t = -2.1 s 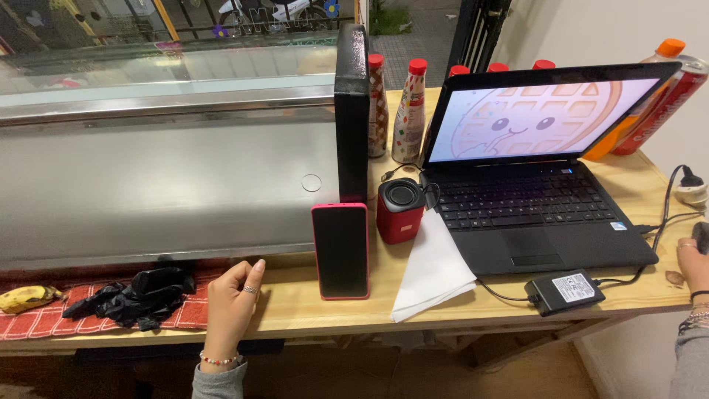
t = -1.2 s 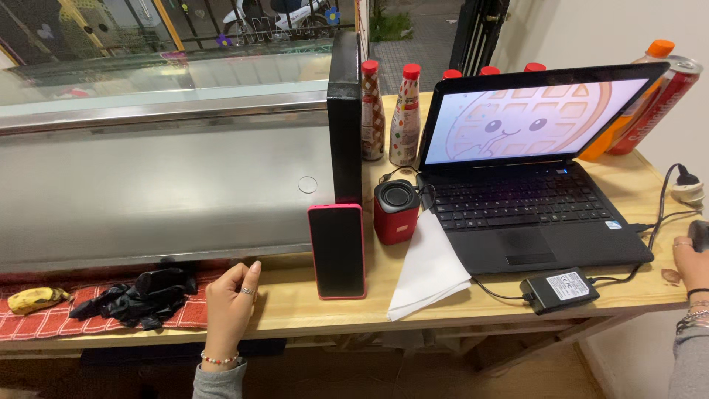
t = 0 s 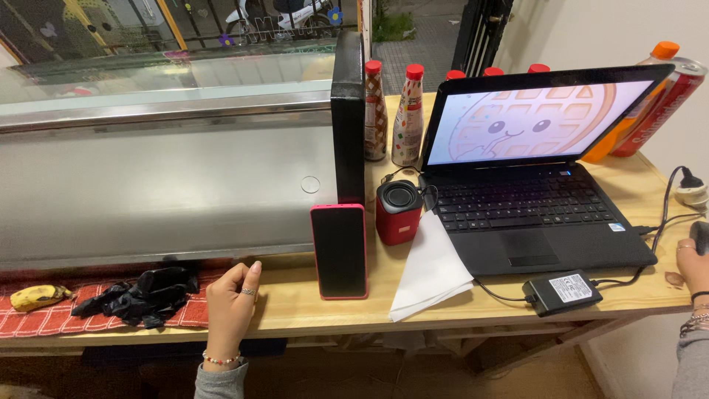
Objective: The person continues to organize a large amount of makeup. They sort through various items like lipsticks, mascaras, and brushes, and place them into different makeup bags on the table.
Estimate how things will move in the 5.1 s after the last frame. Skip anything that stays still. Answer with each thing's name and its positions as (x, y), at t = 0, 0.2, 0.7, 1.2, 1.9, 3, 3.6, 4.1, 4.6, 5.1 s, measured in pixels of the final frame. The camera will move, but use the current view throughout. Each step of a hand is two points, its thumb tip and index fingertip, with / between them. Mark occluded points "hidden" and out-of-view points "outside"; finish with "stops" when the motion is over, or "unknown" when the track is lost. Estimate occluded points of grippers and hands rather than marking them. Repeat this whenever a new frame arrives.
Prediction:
left hand: (257, 266)/(244, 296) (258, 265)/(243, 294) (257, 261)/(242, 289) (263, 253)/(245, 280) (263, 258)/(246, 283) (259, 261)/(241, 287) (262, 262)/(247, 290) (242, 264)/(256, 292) (254, 265)/(251, 292) (254, 264)/(253, 291)
right hand: (687, 233)/(697, 226) (686, 233)/(692, 223) (689, 218)/(680, 229) (607, 120)/(642, 81) (417, 133)/(416, 108) (414, 146)/(417, 117) (553, 81)/(555, 84) (697, 229)/outside (669, 246)/(693, 229) (676, 243)/(706, 229)

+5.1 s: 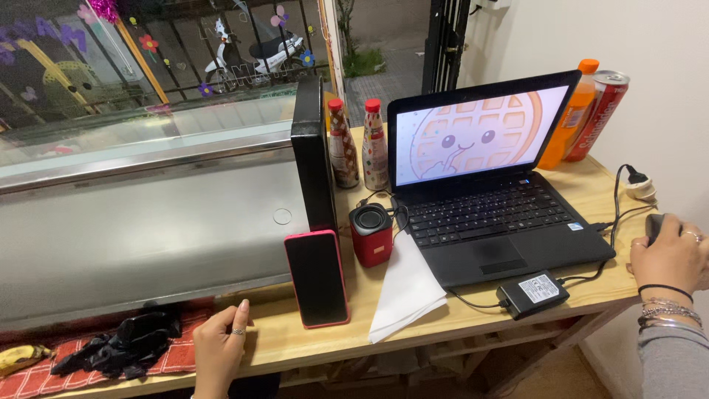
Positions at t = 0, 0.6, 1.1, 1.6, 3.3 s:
left hand: (245, 306)/(245, 334) (230, 304)/(242, 332) (232, 306)/(241, 335) (232, 307)/(241, 336) (238, 306)/(245, 335)
right hand: (647, 239)/(669, 223) (644, 235)/(667, 219) (642, 237)/(664, 221) (641, 236)/(663, 222) (670, 227)/(668, 212)

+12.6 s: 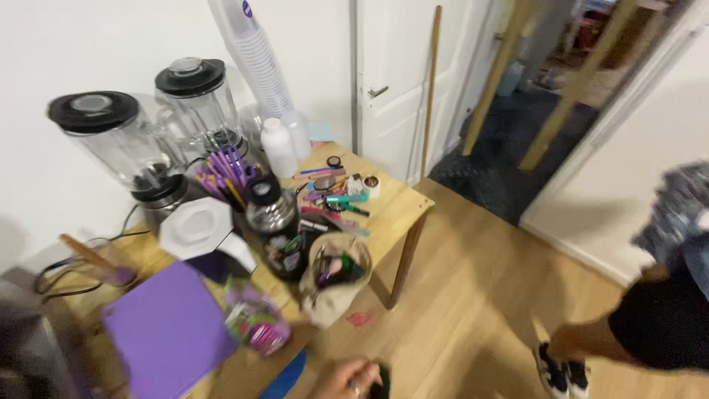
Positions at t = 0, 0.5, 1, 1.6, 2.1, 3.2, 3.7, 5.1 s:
beige fabric makeup bag: (336, 275) (336, 275) (336, 275) (336, 275) (336, 275) (315, 301) (325, 278) (395, 182)
teal mascara tube: (347, 199) (347, 199) (347, 199) (300, 224) stops
left hand: (376, 368)/(375, 384) (395, 253)/(400, 250) (343, 234)/(331, 221) (310, 230)/(287, 226) (363, 246)/(350, 232) (331, 309)/(332, 319) (341, 303)/(322, 306) (420, 191)/(396, 199)

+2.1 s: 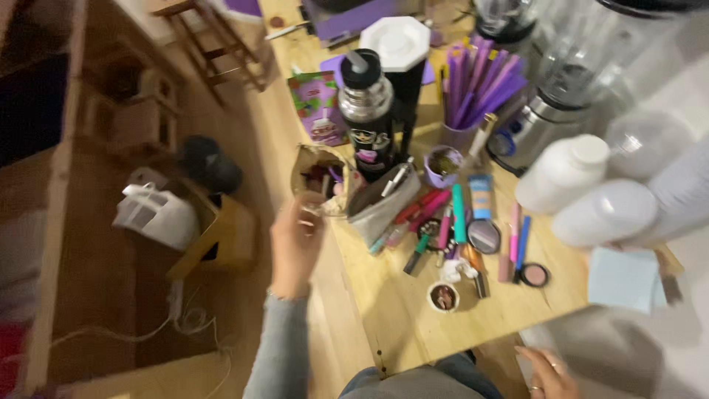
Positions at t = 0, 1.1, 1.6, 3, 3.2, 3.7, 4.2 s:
beige fabric makeup bag: (325, 181) (321, 178) (315, 179) (389, 324) (385, 322) (386, 319) (388, 312)
blue mascara tube: hidden hidden hidden hidden hidden (370, 325) (423, 289)
left hand: (315, 222)/(323, 204) (307, 189)/(306, 193) (287, 185)/(289, 165) (363, 361)/(358, 305) (361, 357)/(360, 300) (358, 353)/(360, 299) (360, 350)/(360, 298)
right hand: (544, 385)/(515, 352) (496, 275)/(487, 275) (491, 298)/(482, 296) (409, 324)/(403, 318) (380, 322)/(367, 304) (389, 329)/(377, 318) (451, 277)/(441, 270)

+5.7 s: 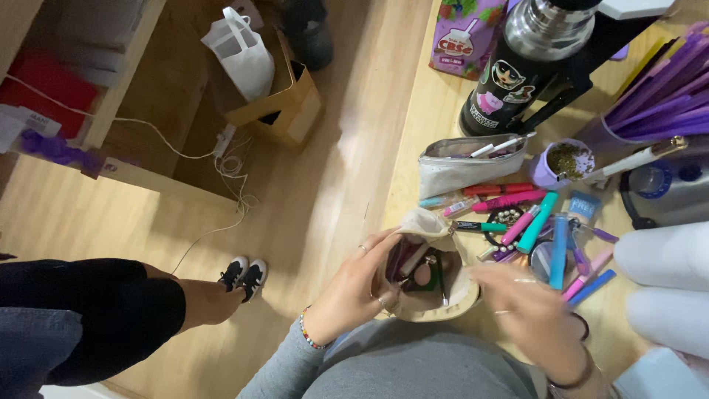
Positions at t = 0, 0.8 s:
right hand: (502, 288)/(474, 274) (414, 260)/(412, 243)

